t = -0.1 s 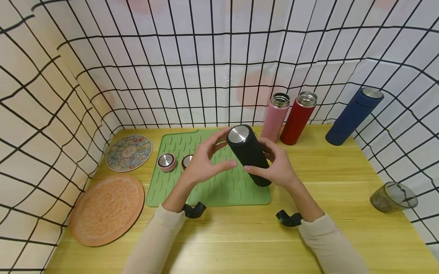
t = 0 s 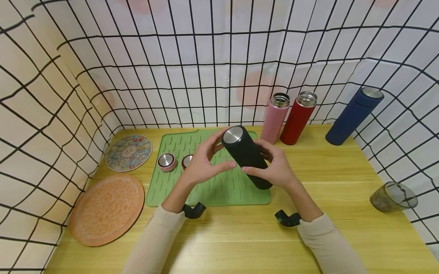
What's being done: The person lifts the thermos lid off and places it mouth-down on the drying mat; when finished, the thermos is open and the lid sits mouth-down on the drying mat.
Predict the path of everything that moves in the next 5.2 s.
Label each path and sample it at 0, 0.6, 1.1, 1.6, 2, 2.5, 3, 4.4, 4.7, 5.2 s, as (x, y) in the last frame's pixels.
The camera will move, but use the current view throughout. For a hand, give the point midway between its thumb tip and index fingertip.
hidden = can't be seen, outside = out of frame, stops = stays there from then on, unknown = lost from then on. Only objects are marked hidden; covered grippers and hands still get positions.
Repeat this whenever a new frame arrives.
black thermos body: (251, 163) (252, 170) (251, 162) (251, 160) (253, 168) (252, 155) (255, 172) (256, 164) (256, 159) (260, 159)
black lid with steel top: (235, 139) (226, 151) (227, 148) (225, 149) (228, 151) (228, 142) (230, 157) (229, 154) (227, 148) (231, 147)
left hand: (236, 143) (235, 149) (236, 147) (234, 144) (236, 151) (234, 140) (237, 155) (235, 151) (233, 147) (234, 145)
right hand: (249, 155) (246, 163) (245, 159) (245, 159) (248, 163) (248, 154) (250, 167) (250, 162) (249, 158) (252, 158)

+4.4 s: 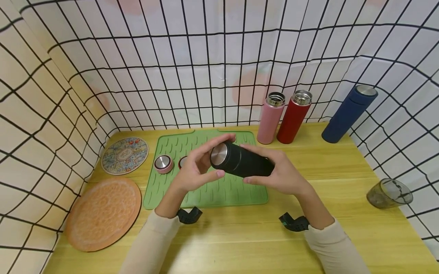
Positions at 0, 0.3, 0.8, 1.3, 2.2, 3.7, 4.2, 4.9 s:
black thermos body: (252, 164) (252, 159) (256, 159) (253, 161) (254, 161) (254, 161) (254, 159) (274, 151)
black lid with steel top: (224, 155) (223, 149) (226, 148) (224, 152) (225, 150) (224, 152) (223, 148) (216, 147)
left hand: (231, 152) (229, 148) (229, 146) (229, 149) (229, 148) (228, 150) (227, 146) (219, 146)
right hand: (246, 163) (246, 159) (248, 158) (247, 160) (247, 159) (248, 160) (248, 158) (272, 146)

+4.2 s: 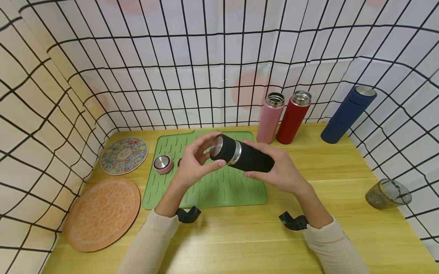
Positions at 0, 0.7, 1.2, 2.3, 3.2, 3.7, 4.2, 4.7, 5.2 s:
black thermos body: (253, 159) (274, 153) (303, 134) (315, 118) (314, 118) (316, 119) stops
black lid with steel top: (222, 148) (215, 148) (208, 148) (210, 160) (213, 164) stops
left hand: (226, 147) (218, 147) (214, 147) (215, 158) (218, 163) (220, 163) (218, 159) (217, 156) (221, 154)
right hand: (247, 158) (272, 146) (311, 124) (324, 109) (322, 108) (323, 111) (327, 115) (342, 117) (352, 119)

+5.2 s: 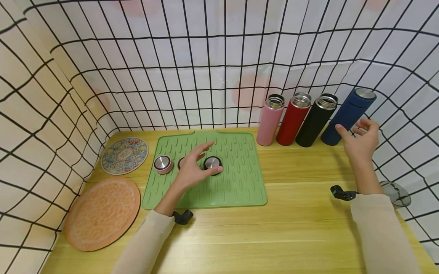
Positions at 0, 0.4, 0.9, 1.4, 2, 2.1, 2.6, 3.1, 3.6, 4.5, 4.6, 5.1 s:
blue thermos body: (344, 121) (344, 121) (343, 124) (344, 131) (319, 141) (310, 145) (277, 158) (259, 167) (254, 172) (250, 161) (251, 168) (252, 159)
blue lid with steel top: (362, 97) (362, 97) (361, 101) (359, 108) (331, 115) (317, 118) (273, 132) (241, 147) (230, 158) (225, 150) (225, 157) (228, 148)
left hand: (221, 155) (226, 155) (233, 157) (237, 159) (241, 157) (241, 156) (242, 152) (241, 150) (236, 157) (232, 146) (235, 152) (232, 147)
right hand: (352, 121) (353, 118) (355, 115) (350, 120) (322, 130) (313, 134) (279, 147) (255, 158) (246, 167) (242, 161) (243, 165) (245, 158)

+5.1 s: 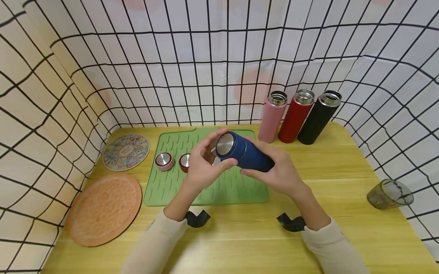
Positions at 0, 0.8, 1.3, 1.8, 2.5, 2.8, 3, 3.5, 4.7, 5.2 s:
blue thermos body: (255, 158) (259, 162) (259, 165) (259, 163) (261, 160) (260, 162) (260, 164) (261, 161) (263, 163) (261, 159)
blue lid with steel top: (230, 146) (231, 152) (233, 154) (231, 153) (232, 151) (231, 154) (231, 155) (232, 152) (232, 154) (228, 149)

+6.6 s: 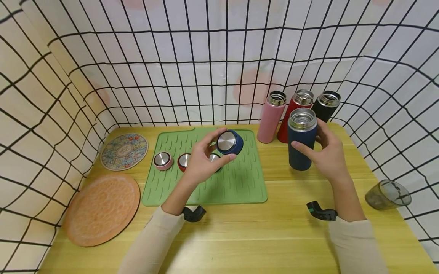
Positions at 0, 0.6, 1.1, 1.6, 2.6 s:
blue thermos body: (301, 140) (328, 132) (346, 127) (345, 123) (344, 119)
blue lid with steel top: (230, 143) (234, 150) (235, 153) (238, 158) (240, 162)
left hand: (234, 142) (240, 150) (241, 152) (243, 158) (245, 160)
right hand: (303, 131) (335, 122) (354, 115) (354, 112) (354, 108)

